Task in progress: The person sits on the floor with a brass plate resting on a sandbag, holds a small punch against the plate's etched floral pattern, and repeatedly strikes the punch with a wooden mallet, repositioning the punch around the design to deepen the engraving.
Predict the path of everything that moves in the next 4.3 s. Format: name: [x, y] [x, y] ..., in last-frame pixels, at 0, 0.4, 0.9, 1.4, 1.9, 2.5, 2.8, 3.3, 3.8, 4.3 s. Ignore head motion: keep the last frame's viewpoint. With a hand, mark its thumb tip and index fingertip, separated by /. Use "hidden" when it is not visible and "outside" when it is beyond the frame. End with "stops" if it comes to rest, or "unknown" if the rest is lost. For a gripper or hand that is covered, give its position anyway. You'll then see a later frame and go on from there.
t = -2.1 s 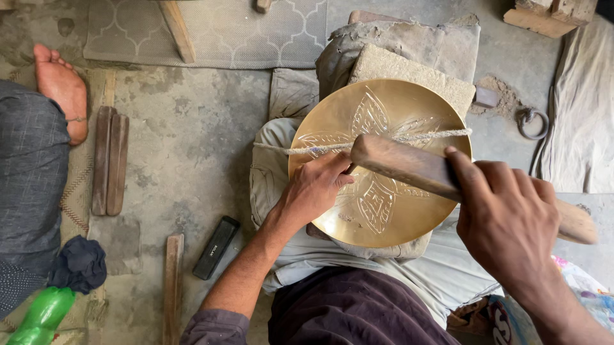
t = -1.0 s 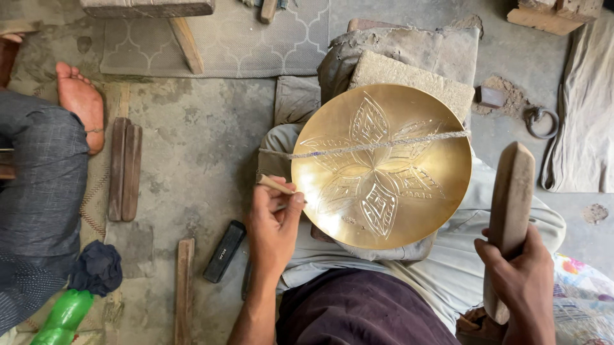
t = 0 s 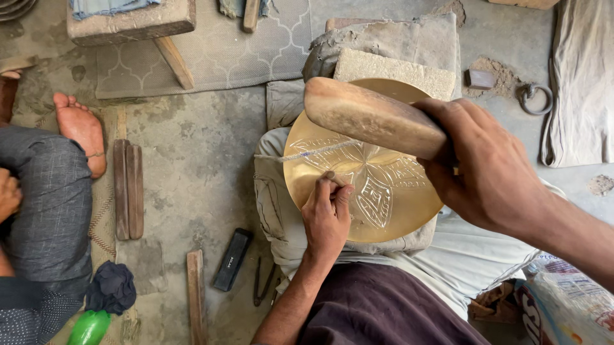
long wooden mallet stick: [422, 136] [468, 140] [463, 144] [438, 145] [439, 146] [462, 159] [472, 155] [476, 161] [455, 175] [458, 163]
left hand: [350, 186]/[338, 179] [353, 185]/[341, 188] [352, 187]/[340, 184] [353, 187]/[341, 185] [353, 187]/[342, 183] [352, 187]/[342, 174] [353, 189]/[343, 173] [353, 190]/[344, 181] [354, 191]/[346, 183] [345, 193]/[333, 194]
right hand: [430, 157]/[423, 105] [437, 155]/[413, 124] [444, 148]/[413, 120] [444, 155]/[423, 120] [440, 162]/[427, 111] [453, 160]/[430, 132] [459, 161]/[426, 133] [471, 162]/[436, 133] [458, 181]/[445, 137] [459, 174]/[445, 127]

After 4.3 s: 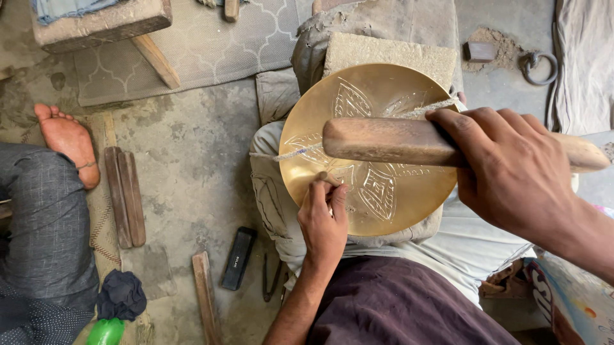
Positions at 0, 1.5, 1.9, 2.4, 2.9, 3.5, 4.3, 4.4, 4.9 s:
long wooden mallet stick: [462, 146] [402, 145] [434, 140] [412, 149] [434, 151] [455, 153] [475, 155] [444, 153] [470, 161]
left hand: [346, 184]/[334, 186] [341, 185]/[328, 185] [342, 187]/[329, 187] [342, 185]/[329, 187] [344, 187]/[329, 179] [346, 187]/[332, 181] [348, 188]/[334, 182] [348, 188]/[335, 179] [348, 191]/[332, 163]
right hand: [464, 157]/[447, 109] [403, 139]/[379, 113] [412, 146]/[373, 119] [406, 149]/[383, 121] [420, 146]/[394, 118] [441, 148]/[410, 127] [456, 165]/[433, 133] [437, 164]/[428, 118] [444, 162]/[432, 137]

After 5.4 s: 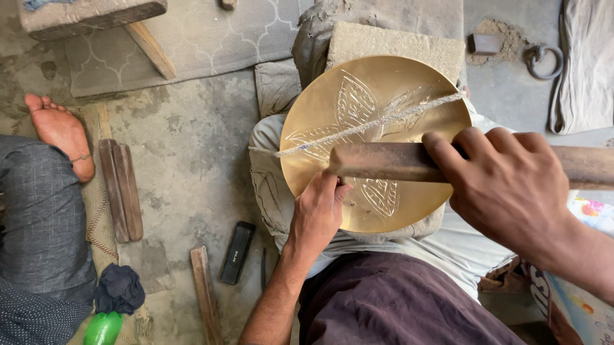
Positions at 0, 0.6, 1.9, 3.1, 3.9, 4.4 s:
long wooden mallet stick: [480, 165] [462, 148] [420, 128] [463, 136] [467, 137] [439, 150]
small engraving punch: [342, 180] [328, 177] stops
left hand: [350, 186]/[341, 169] [343, 181]/[330, 179] [342, 182]/[328, 175] [341, 184]/[329, 179] stops
right hand: [465, 165]/[440, 137] [461, 161]/[446, 114] [419, 140]/[409, 96] [424, 139]/[400, 118] [433, 139]/[402, 114] [437, 149]/[414, 124]

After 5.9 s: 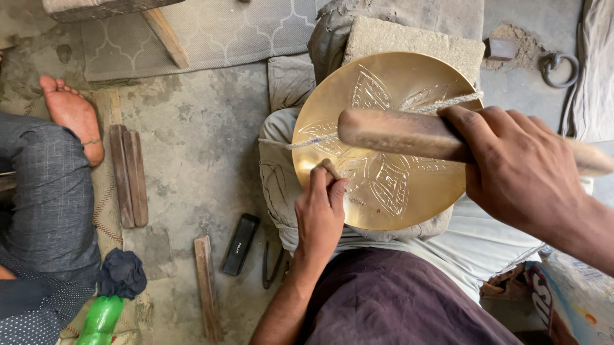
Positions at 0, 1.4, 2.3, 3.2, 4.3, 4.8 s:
long wooden mallet stick: [475, 142] [475, 133] [473, 157] [482, 172] [514, 217] [441, 134]
small engraving punch: [332, 170] [334, 176] [335, 180] [340, 179] [317, 167] [318, 170]
left hand: [347, 179]/[334, 172] [344, 184]/[332, 176] [346, 186]/[333, 167] [346, 186]/[337, 172] [329, 166]/[316, 161] [332, 170]/[321, 170]
right hand: [468, 150]/[455, 106] [431, 145]/[403, 116] [449, 157]/[414, 125] [462, 174]/[429, 138] [491, 213]/[512, 203] [440, 154]/[435, 106]

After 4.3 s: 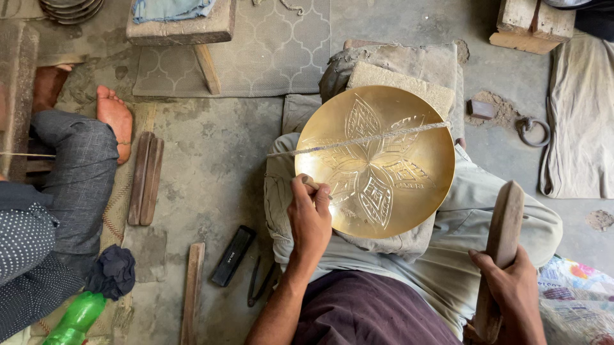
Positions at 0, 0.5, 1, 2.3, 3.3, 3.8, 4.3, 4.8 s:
long wooden mallet stick: [499, 261] [422, 162] [416, 164] [381, 151] [366, 153] [368, 151] [368, 150] [375, 156]
left hand: [327, 187]/[315, 181] [329, 192]/[319, 191] [329, 193]/[321, 191] [329, 198]/[321, 198] [328, 198]/[321, 199] [328, 199]/[320, 198] [329, 199]/[321, 200] [329, 202]/[320, 204]
right hand: [476, 255]/[497, 248] [421, 180]/[418, 139] [415, 175]/[403, 138] [376, 154]/[350, 129] [382, 156]/[359, 131] stops

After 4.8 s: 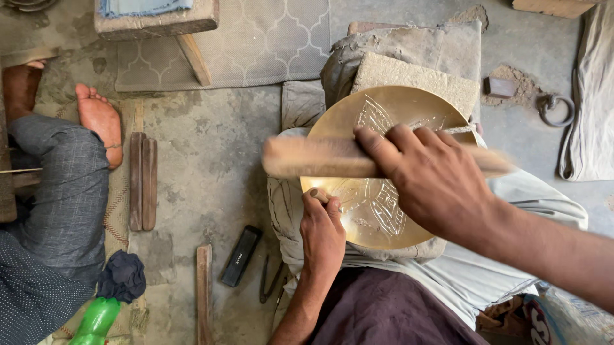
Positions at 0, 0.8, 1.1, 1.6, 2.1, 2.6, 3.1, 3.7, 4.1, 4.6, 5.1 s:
long wooden mallet stick: [388, 159] [399, 172] [444, 169] [528, 231] [510, 248] [458, 177] [371, 167] [435, 157] [369, 168] [387, 170] [445, 158]
small engraving punch: [321, 196] [324, 201] [306, 203] [274, 209] [305, 201] [316, 205] [315, 205] [320, 212] [317, 206] [318, 207] [320, 210]
left hand: [336, 200]/[327, 201] [334, 199]/[324, 200] [334, 201]/[320, 188] [288, 206]/[278, 206] [316, 202]/[302, 187] [329, 204]/[312, 197] [329, 206]/[312, 199] [332, 208]/[311, 201] [331, 206]/[319, 204] [331, 207]/[320, 205] [333, 207]/[321, 208]
right hand: [391, 161]/[365, 133] [394, 174]/[365, 141] [397, 176]/[371, 141] [503, 237]/[530, 221] [486, 246]/[506, 237] [452, 191]/[440, 148] [389, 173]/[362, 141] [392, 167]/[356, 140] [394, 172]/[361, 145] [395, 175]/[363, 143] [402, 173]/[368, 148]

